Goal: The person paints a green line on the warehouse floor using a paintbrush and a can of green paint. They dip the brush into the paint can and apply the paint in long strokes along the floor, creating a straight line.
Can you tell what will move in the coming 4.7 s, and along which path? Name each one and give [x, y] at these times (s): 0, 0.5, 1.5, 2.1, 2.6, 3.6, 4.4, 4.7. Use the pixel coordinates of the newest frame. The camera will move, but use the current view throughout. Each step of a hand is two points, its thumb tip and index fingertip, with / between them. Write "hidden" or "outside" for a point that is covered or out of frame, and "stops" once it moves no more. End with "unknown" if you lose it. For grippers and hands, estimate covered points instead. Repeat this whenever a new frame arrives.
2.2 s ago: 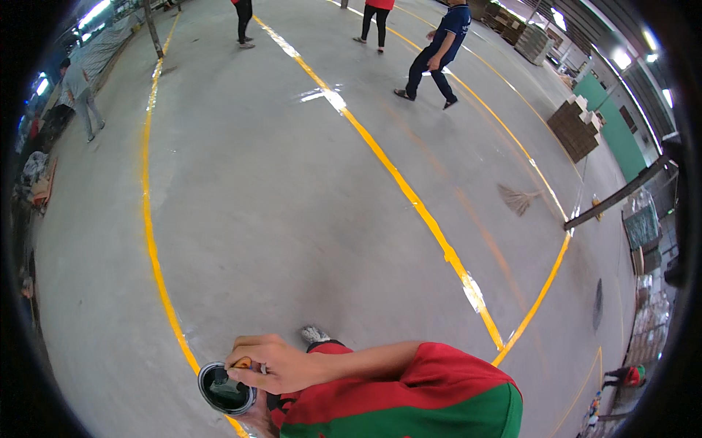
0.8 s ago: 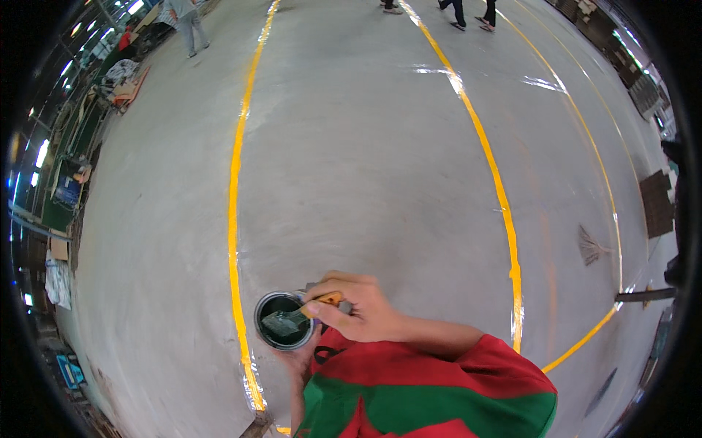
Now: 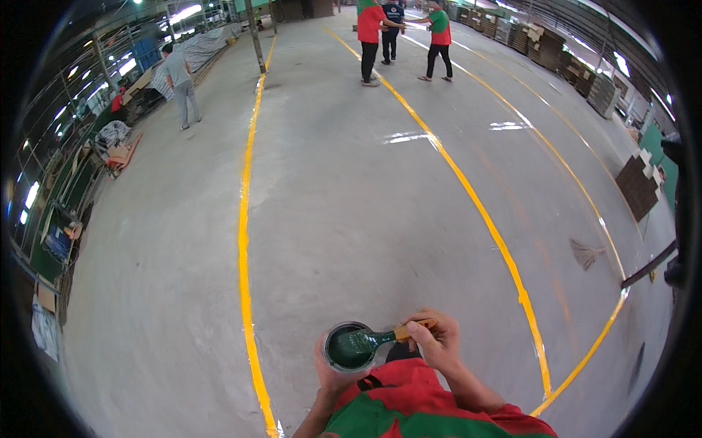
can of green paint: [350, 348] [335, 350] [341, 357] [338, 354] [341, 354] stops
paintbrush with wooden handle: [384, 337] [374, 343] [389, 355] [387, 351] [378, 349] stops
left hand: [373, 362]/[336, 333] [359, 368]/[316, 333] [366, 371]/[338, 341] [361, 373]/[334, 338] [364, 373]/[321, 340] [367, 374]/[321, 342] [370, 371]/[337, 339] [371, 374]/[333, 340]
right hand: [409, 324]/[401, 325] [393, 332]/[385, 330] [403, 344]/[397, 342] [399, 342]/[393, 340] [399, 337]/[393, 336] stops

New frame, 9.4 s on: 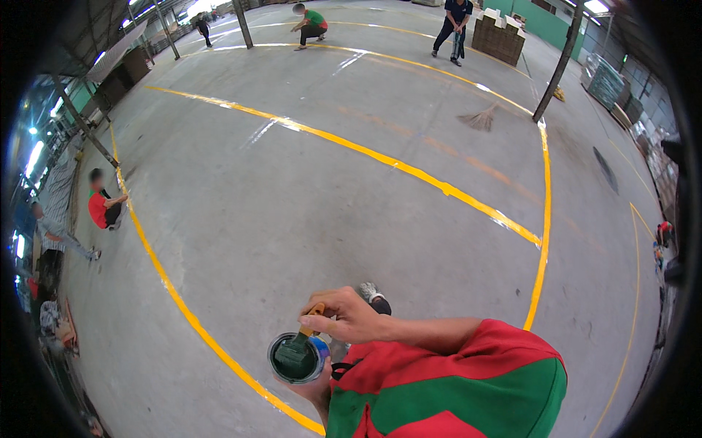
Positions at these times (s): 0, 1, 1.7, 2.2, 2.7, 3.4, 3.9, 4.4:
can of green paint: [297, 358] [299, 358] [298, 357] [297, 360] [299, 362] [318, 341] [313, 341] [311, 340]
paintbrush with wooden handle: [302, 337] [302, 338] [303, 336] [302, 337] [303, 339] [319, 319] [320, 316] [325, 306]
left hand: [329, 359]/[278, 351] [330, 361]/[280, 349] [329, 360]/[285, 346] [328, 356]/[291, 346] [327, 358]/[285, 352] [348, 347]/[288, 339] [345, 346]/[283, 343] [344, 345]/[280, 345]
right hand: [305, 320]/[304, 320] [306, 319]/[304, 321] [306, 318]/[306, 320] [305, 320]/[304, 324] [308, 322]/[306, 325] [326, 287]/[324, 290] [328, 280]/[324, 283] [334, 268]/[328, 271]

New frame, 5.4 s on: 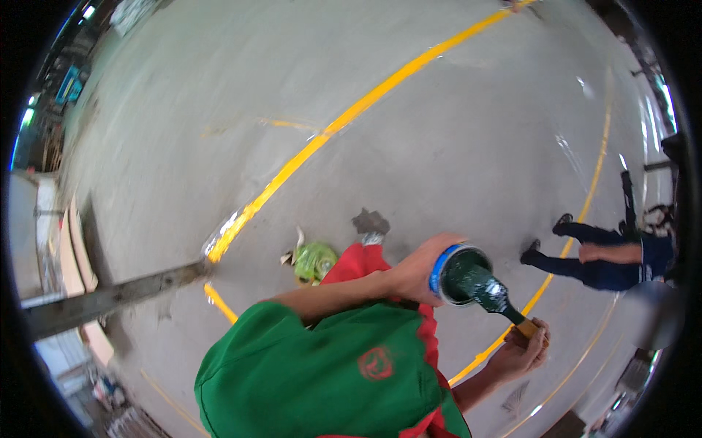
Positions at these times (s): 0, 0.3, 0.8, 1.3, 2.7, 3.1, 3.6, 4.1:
can of green paint: [460, 274] [450, 272] [445, 271] [448, 269] [571, 326] [593, 335] [609, 344] [593, 385]
paintbrush with wooden handle: [506, 307] [493, 306] [496, 314] [495, 306] [589, 359] [601, 355] [617, 363] [599, 404]
left hand: [445, 302]/[461, 237] [442, 301]/[458, 241] [436, 299]/[457, 244] [444, 295]/[461, 253] [555, 343]/[581, 319] [582, 344]/[603, 329] [601, 349]/[616, 339] [585, 391]/[599, 381]
right hand: [541, 331]/[533, 321] [524, 331]/[519, 321] [516, 331]/[511, 322] [519, 325]/[512, 316] [587, 367]/[588, 364] [600, 363]/[599, 362] [615, 368]/[615, 369] [597, 407]/[598, 407]

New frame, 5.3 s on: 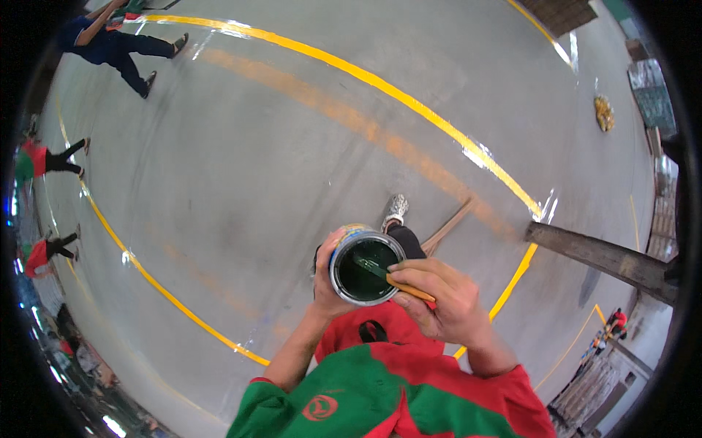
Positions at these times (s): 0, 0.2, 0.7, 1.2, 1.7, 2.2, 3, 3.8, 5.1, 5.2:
can of green paint: [366, 265] [387, 198] [387, 121] [386, 131] [392, 113] [402, 57] [361, 109] [358, 116] [354, 98] [353, 97]
paintbrush with wooden handle: [391, 278] [431, 177] [411, 105] [405, 119] [406, 98] [416, 50] [365, 118] [358, 134] [381, 128] [381, 126]
left hand: [384, 290]/[336, 243] [407, 229]/[356, 171] [393, 134]/[370, 110] [393, 140]/[370, 124] [397, 125]/[378, 102] [395, 70]/[402, 42] [345, 109]/[375, 101] [345, 118]/[371, 109] [340, 103]/[365, 88] [340, 102]/[363, 87]
right hand: [394, 292]/[396, 273] [441, 198]/[444, 169] [426, 99]/[428, 99] [415, 107]/[418, 107] [413, 104]/[412, 95] [414, 54]/[423, 47] [361, 125]/[368, 129] [360, 144]/[363, 147] [380, 135]/[381, 137] [380, 132]/[381, 135]

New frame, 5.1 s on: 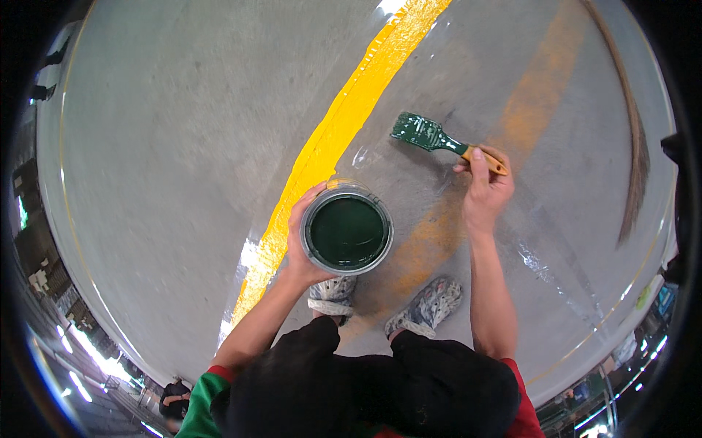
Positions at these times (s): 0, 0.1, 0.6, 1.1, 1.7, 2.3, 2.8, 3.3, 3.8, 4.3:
can of green paint: [347, 228] [345, 234] [355, 244] [366, 249] [373, 251] [375, 253] [376, 253] [348, 249] [353, 249] [364, 251]
paintbrush with wooden handle: [448, 142] [443, 142] [456, 158] [441, 143] [442, 134] [447, 147] [521, 223] [496, 198] [470, 180] [511, 214]
left hand: [363, 263]/[311, 195] [362, 269]/[309, 201] [371, 278]/[317, 208] [376, 284]/[327, 212] [380, 281]/[335, 213] [383, 285]/[338, 217] [386, 284]/[342, 212] [372, 277]/[329, 206] [370, 281]/[330, 215] [380, 282]/[339, 214]
right hand: [476, 153]/[477, 147] [471, 153]/[473, 149] [466, 163]/[475, 162] [459, 157]/[466, 156] [455, 140]/[462, 142] [462, 152]/[467, 152] [522, 225]/[526, 225] [490, 195]/[496, 195] [468, 185]/[475, 185] [513, 213]/[518, 214]

